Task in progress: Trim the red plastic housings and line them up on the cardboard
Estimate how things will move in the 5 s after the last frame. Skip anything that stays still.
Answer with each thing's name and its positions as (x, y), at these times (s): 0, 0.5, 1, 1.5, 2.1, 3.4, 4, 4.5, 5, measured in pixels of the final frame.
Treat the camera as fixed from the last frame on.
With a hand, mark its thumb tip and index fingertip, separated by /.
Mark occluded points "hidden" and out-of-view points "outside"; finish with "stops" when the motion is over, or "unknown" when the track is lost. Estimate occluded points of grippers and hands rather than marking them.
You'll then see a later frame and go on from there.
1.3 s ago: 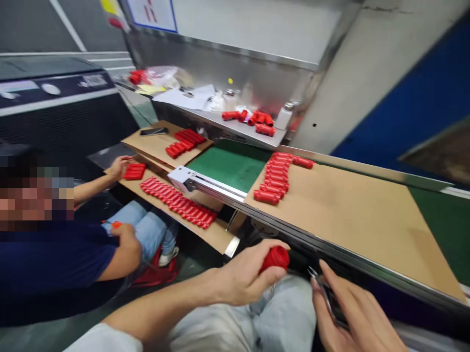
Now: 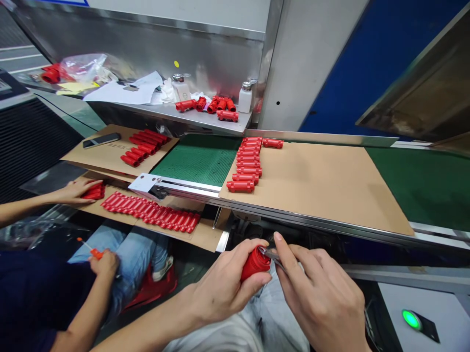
metal flush cutters: (272, 254) (275, 254) (277, 257) (280, 255) (277, 251) (278, 253) (278, 256) (282, 257) (338, 266)
red plastic housing: (255, 263) (257, 264) (258, 268) (260, 265) (258, 263) (261, 264) (262, 265) (266, 267) (266, 269)
left hand: (265, 277)/(266, 244) (267, 278)/(269, 247) (268, 282)/(273, 251) (270, 277)/(276, 250) (269, 273)/(273, 253) (269, 274)/(276, 250) (272, 275)/(275, 251) (269, 279)/(277, 252) (266, 281)/(277, 255)
right hand: (282, 259)/(277, 235) (285, 261)/(282, 237) (287, 262)/(282, 238) (293, 259)/(283, 235) (289, 254)/(280, 233) (292, 255)/(282, 234) (290, 260)/(282, 238) (289, 262)/(284, 239) (311, 268)/(299, 254)

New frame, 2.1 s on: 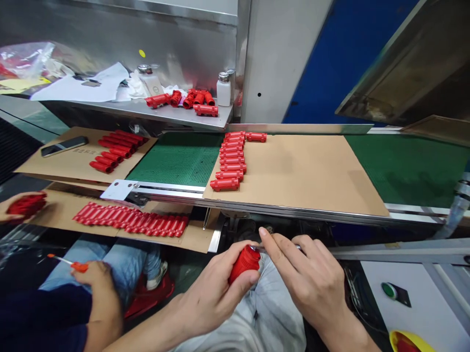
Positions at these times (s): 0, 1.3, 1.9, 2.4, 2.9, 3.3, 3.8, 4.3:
metal flush cutters: (262, 249) (263, 251) (264, 253) (268, 254) (321, 256) (290, 277) (294, 276) (300, 279)
red plastic housing: (245, 263) (247, 264) (248, 265) (252, 266) (253, 267) (263, 275) (268, 280) (273, 284)
left hand: (255, 272)/(259, 250) (256, 273)/(262, 248) (258, 274)/(261, 248) (256, 278)/(263, 249) (254, 280)/(263, 252) (262, 289)/(276, 261) (268, 293)/(283, 265) (274, 298)/(290, 270)
right hand: (275, 250)/(264, 230) (278, 251)/(267, 231) (277, 255)/(267, 235) (276, 257)/(269, 236) (297, 261)/(284, 248) (292, 274)/(283, 247) (292, 273)/(281, 248) (293, 280)/(281, 254)

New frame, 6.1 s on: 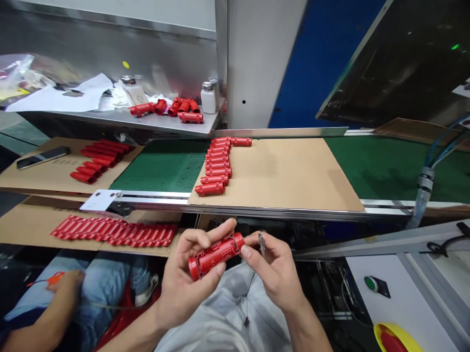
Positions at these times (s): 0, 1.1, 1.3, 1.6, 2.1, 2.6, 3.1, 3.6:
metal flush cutters: (262, 244) (250, 246) (251, 245) (253, 243) (251, 242) (269, 248) (271, 253) (275, 249)
red plastic housing: (216, 255) (224, 242) (224, 242) (225, 241) (226, 245) (233, 247) (240, 252) (247, 252)
left hand: (223, 260)/(207, 248) (213, 241)/(223, 220) (213, 245)/(222, 220) (214, 248)/(221, 222) (211, 246)/(224, 225) (218, 248)/(232, 226) (227, 259)/(238, 233) (232, 259)/(242, 232)
right hand: (245, 249)/(239, 252) (255, 252)/(248, 227) (257, 252)/(250, 227) (260, 249)/(251, 226) (260, 249)/(252, 228) (273, 253)/(271, 235) (278, 259)/(271, 236) (287, 256)/(280, 234)

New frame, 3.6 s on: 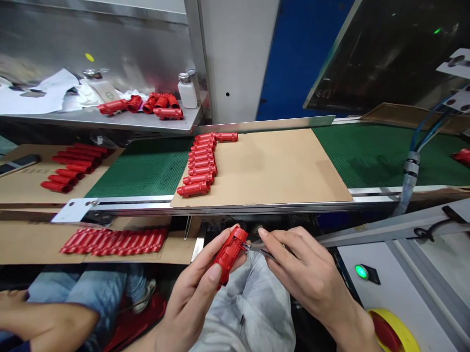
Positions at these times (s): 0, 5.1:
metal flush cutters: (258, 248) (316, 261)
left hand: (213, 263)/(224, 233) (345, 264)/(333, 260)

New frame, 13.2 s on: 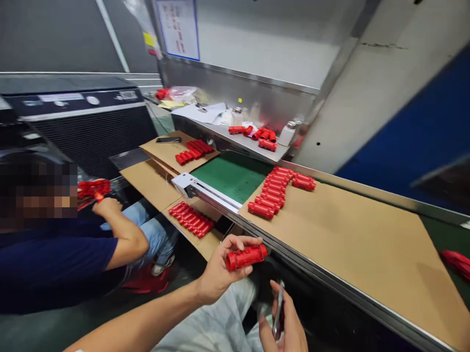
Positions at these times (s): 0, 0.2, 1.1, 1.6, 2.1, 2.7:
metal flush cutters: (278, 311) (286, 311) (275, 313) (275, 315) (274, 312) (295, 326)
red plastic housing: (246, 257) (250, 265) (243, 290) (242, 293) (244, 294) (253, 296)
left hand: (250, 269)/(240, 251) (257, 273)/(245, 263) (255, 292)/(238, 292) (251, 295)/(236, 298) (253, 304)/(239, 292) (264, 300)/(248, 289)
right hand: (268, 310)/(275, 284) (283, 314)/(288, 283) (279, 321)/(282, 283) (280, 322)/(281, 287) (279, 317)/(277, 290) (296, 337)/(306, 303)

